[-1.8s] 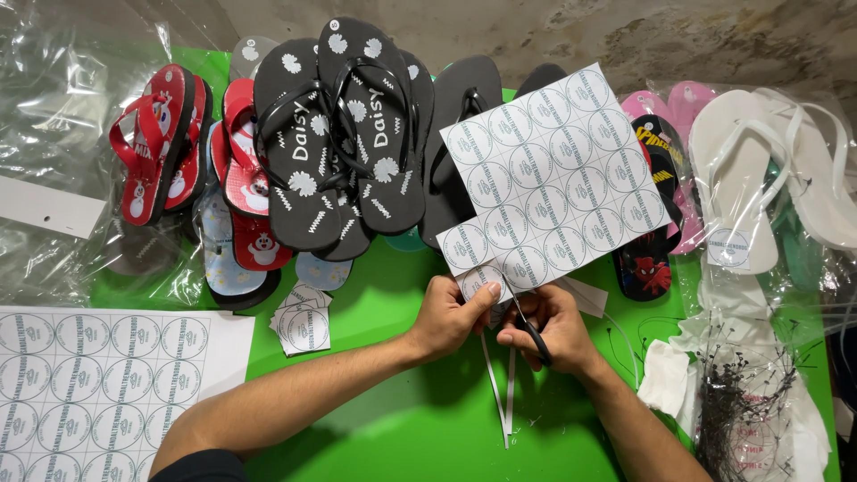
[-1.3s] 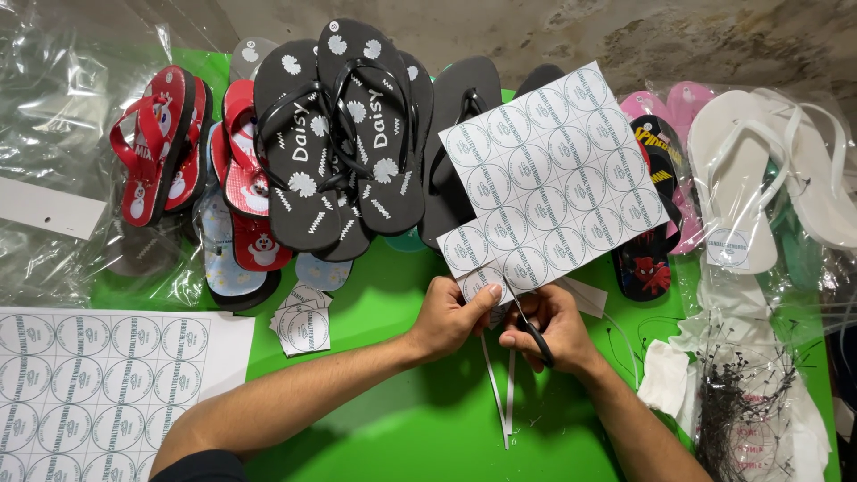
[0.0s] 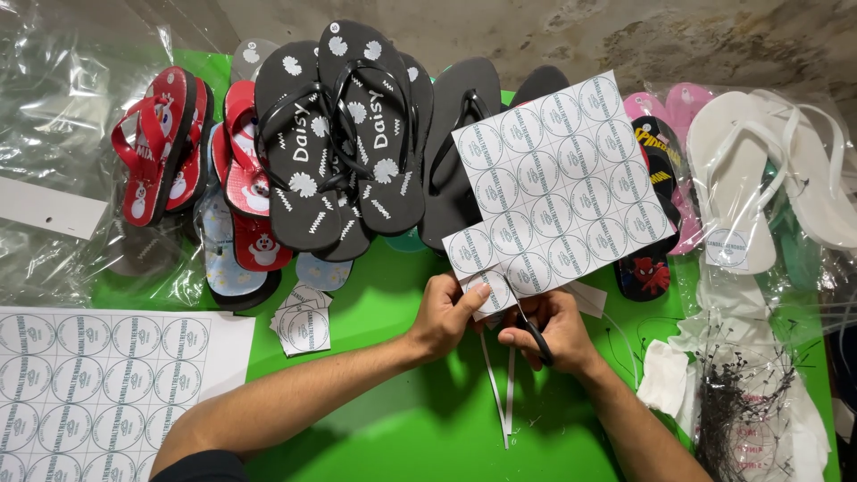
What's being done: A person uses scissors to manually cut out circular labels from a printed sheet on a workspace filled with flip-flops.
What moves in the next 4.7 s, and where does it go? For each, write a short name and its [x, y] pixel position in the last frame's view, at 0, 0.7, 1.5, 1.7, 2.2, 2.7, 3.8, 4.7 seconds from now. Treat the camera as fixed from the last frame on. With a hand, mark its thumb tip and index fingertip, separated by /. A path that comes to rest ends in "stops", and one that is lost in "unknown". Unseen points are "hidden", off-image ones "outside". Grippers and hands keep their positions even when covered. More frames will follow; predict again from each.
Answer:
left hand: [491, 283]/[485, 319] [476, 269]/[480, 305] [479, 272]/[481, 309] [478, 271]/[480, 309] [477, 269]/[476, 297] [481, 275]/[480, 299] [480, 273]/[479, 299] [483, 280]/[483, 301]

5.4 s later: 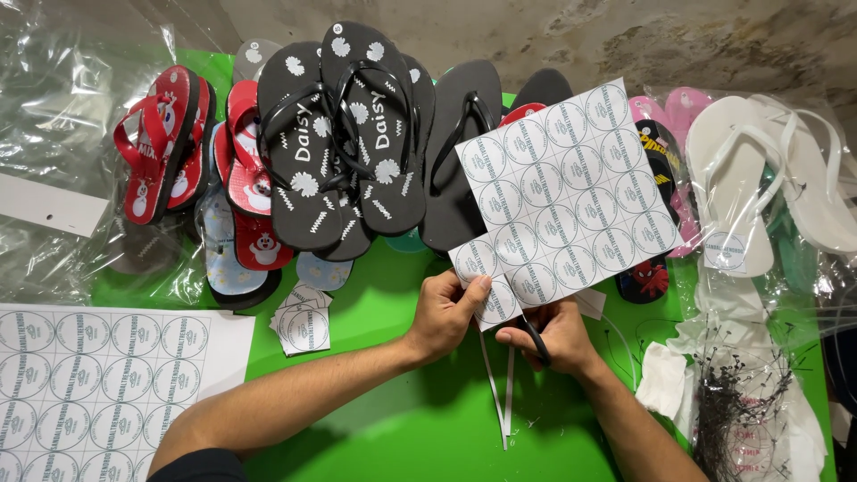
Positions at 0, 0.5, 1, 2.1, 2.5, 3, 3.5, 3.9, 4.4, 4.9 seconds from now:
left hand: [481, 279]/[480, 301] [491, 281]/[487, 301] [490, 285]/[492, 304] [491, 285]/[483, 311] [494, 293]/[481, 302] [490, 279]/[489, 312] [492, 282]/[491, 315] [491, 283]/[492, 315] [493, 286]/[492, 315] [489, 281]/[491, 307]
right hand: [498, 331]/[508, 327] [498, 335]/[507, 323] [499, 335]/[515, 338] [499, 334]/[517, 344] [501, 337]/[516, 346] [501, 341]/[511, 340] stops

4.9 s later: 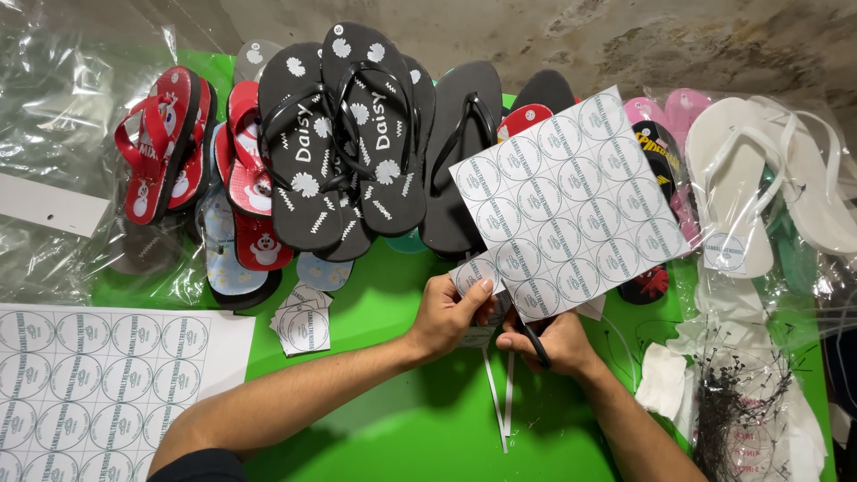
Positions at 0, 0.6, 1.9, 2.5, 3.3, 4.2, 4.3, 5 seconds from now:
printed label sheet with trimmed edges: [569, 206] [558, 211] [560, 216] [558, 217] [557, 218] [555, 217] [554, 217] [542, 202]
right hand: [497, 341]/[508, 342] [496, 340]/[506, 341] [499, 338]/[505, 338] [499, 340]/[505, 340] [497, 343]/[502, 341] [498, 344]/[502, 338] [497, 342]/[502, 336] [490, 349]/[492, 336]

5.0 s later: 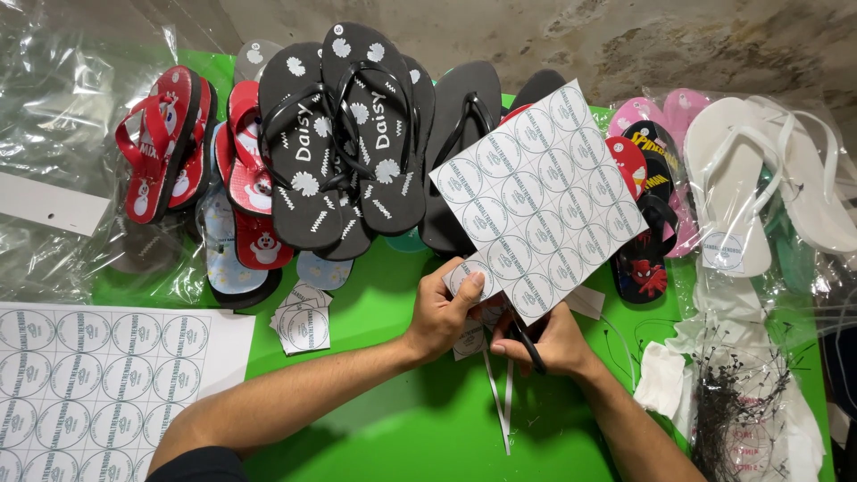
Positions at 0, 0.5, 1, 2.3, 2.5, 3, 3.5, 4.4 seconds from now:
black-handled scissors: [525, 337] [536, 356] [534, 332] [524, 336] [524, 336] [523, 331] stops
left hand: [476, 274]/[478, 296] [477, 273]/[473, 291] [481, 274]/[480, 299] [484, 281]/[481, 302] [486, 279]/[481, 302] [489, 287]/[483, 308] stops
right hand: [489, 348]/[491, 334] [527, 395]/[507, 375] [523, 357]/[508, 339] [509, 364]/[493, 333] [503, 363]/[497, 323] [502, 351]/[498, 329] stops

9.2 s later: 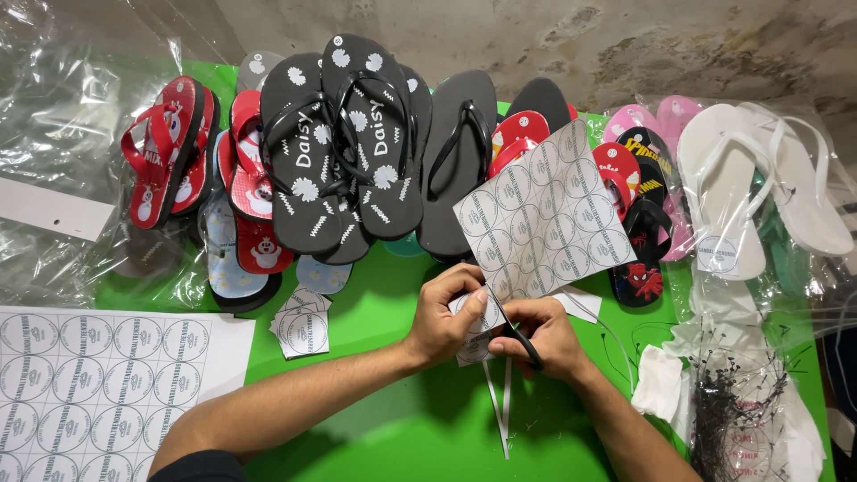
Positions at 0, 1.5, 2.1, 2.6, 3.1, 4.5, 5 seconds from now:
black-handled scissors: [513, 329] [554, 303] [587, 293] [540, 315] [535, 313] [517, 337] [513, 338]
printed label sheet with trimmed edges: [545, 218] [485, 190] [497, 177] [500, 170] [500, 170] [519, 191] [512, 195]
small cut label piece: [478, 312] [494, 309] [487, 308] [488, 330] [483, 337] hidden hidden
left hand: [483, 289]/[478, 305] [474, 286]/[465, 256] [446, 293]/[481, 241] [446, 268]/[491, 277] [431, 266]/[443, 289] [482, 279]/[477, 314] [487, 280]/[480, 300]
right hand: [489, 348]/[492, 336] [521, 295]/[535, 295] [567, 279]/[582, 270] [508, 325]/[515, 301] [507, 322]/[512, 303] [488, 358]/[486, 343] [484, 361]/[488, 333]

